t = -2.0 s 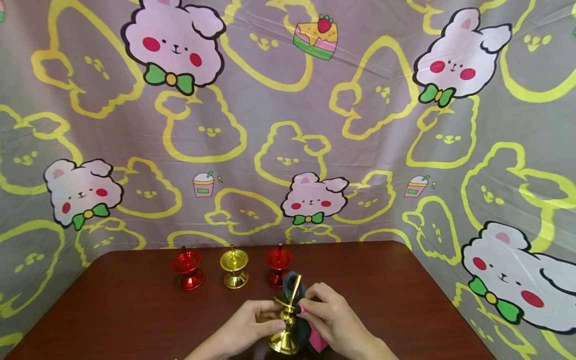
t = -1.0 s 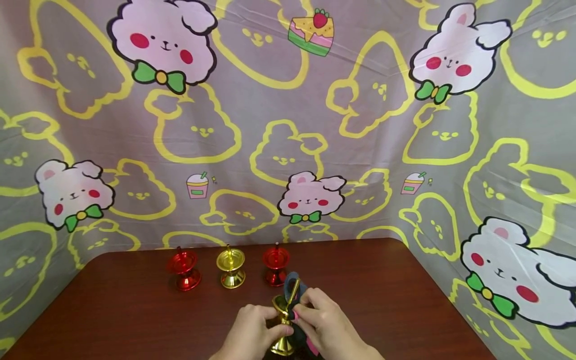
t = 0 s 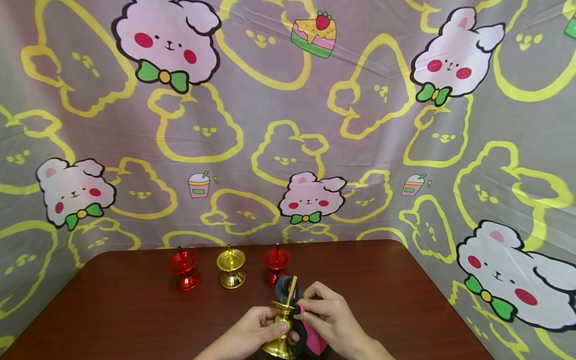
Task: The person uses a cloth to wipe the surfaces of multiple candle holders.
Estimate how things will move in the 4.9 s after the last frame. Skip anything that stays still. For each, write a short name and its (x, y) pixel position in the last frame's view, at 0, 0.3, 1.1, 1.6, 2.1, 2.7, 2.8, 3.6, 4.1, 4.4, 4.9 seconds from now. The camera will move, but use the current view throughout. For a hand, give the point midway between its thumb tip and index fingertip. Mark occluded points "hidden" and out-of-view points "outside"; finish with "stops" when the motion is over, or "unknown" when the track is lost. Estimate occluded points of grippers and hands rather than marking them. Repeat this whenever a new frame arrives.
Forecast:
gold candle holder: (284, 323) (282, 324) (283, 323) (282, 317) (279, 315) (279, 326) (279, 327) (276, 321) (275, 317) (274, 308) (277, 301)
left hand: (292, 322) (292, 327) (294, 326) (286, 324) (282, 323) (283, 332) (282, 332) (279, 336) (278, 326) (279, 314) (279, 303)
right hand: (297, 314) (297, 316) (289, 318) (287, 315) (290, 313) (291, 319) (291, 319) (281, 318) (282, 310) (290, 296) (296, 292)

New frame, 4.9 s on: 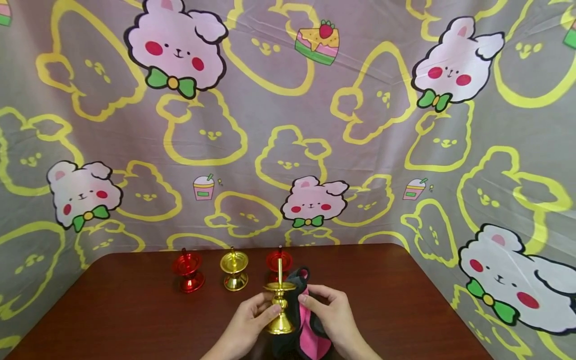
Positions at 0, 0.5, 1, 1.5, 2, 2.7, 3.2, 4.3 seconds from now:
gold candle holder: (280, 302) (281, 307) (284, 307) (284, 308) (284, 312) (285, 307) (287, 315) (283, 315)
dark gray and pink cloth: (302, 320) (301, 325) (301, 326) (303, 325) (303, 327) (301, 324) (308, 326) (304, 332)
left hand: (283, 304) (285, 308) (287, 311) (283, 310) (284, 315) (286, 317) stops
right hand: (299, 293) (288, 307) (288, 310) (290, 309) (289, 312) (287, 309) (295, 313) (289, 316)

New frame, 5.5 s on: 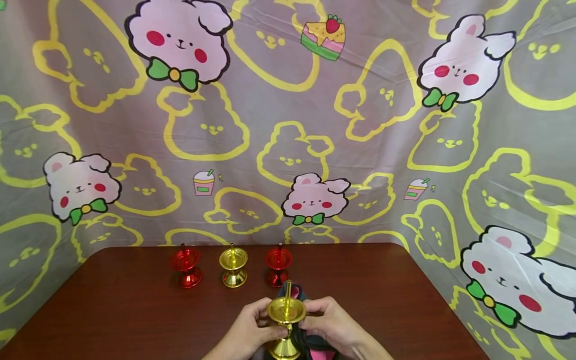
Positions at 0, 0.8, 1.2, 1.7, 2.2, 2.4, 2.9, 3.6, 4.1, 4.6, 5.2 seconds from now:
gold candle holder: (286, 324) (283, 315) (289, 305) (286, 315) (285, 311) (285, 309) (283, 305) (285, 319) (284, 313) (283, 303) (286, 305)
left hand: (286, 324) (285, 316) (287, 308) (286, 317) (286, 315) (286, 314) (285, 311) (285, 315) (286, 311) (281, 306) (280, 309)
right hand: (293, 323) (289, 313) (295, 302) (292, 311) (290, 310) (289, 309) (288, 305) (294, 313) (290, 309) (289, 301) (295, 301)

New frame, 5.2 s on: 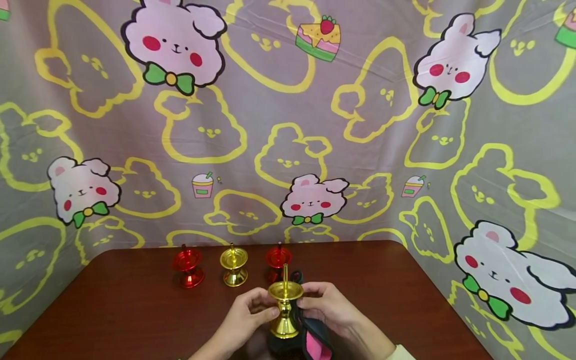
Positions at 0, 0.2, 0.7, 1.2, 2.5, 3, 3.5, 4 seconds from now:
gold candle holder: (285, 305) (284, 308) (284, 305) (285, 296) (320, 284) (323, 269) stops
dark gray and pink cloth: (307, 328) (308, 329) (307, 330) (303, 327) (333, 319) (365, 324) (368, 319) (375, 306)
left hand: (279, 308) (282, 308) (283, 310) (285, 302) (321, 288) (324, 273) stops
right hand: (294, 301) (293, 303) (290, 300) (291, 295) (354, 297) (389, 301) (389, 291) (382, 268)

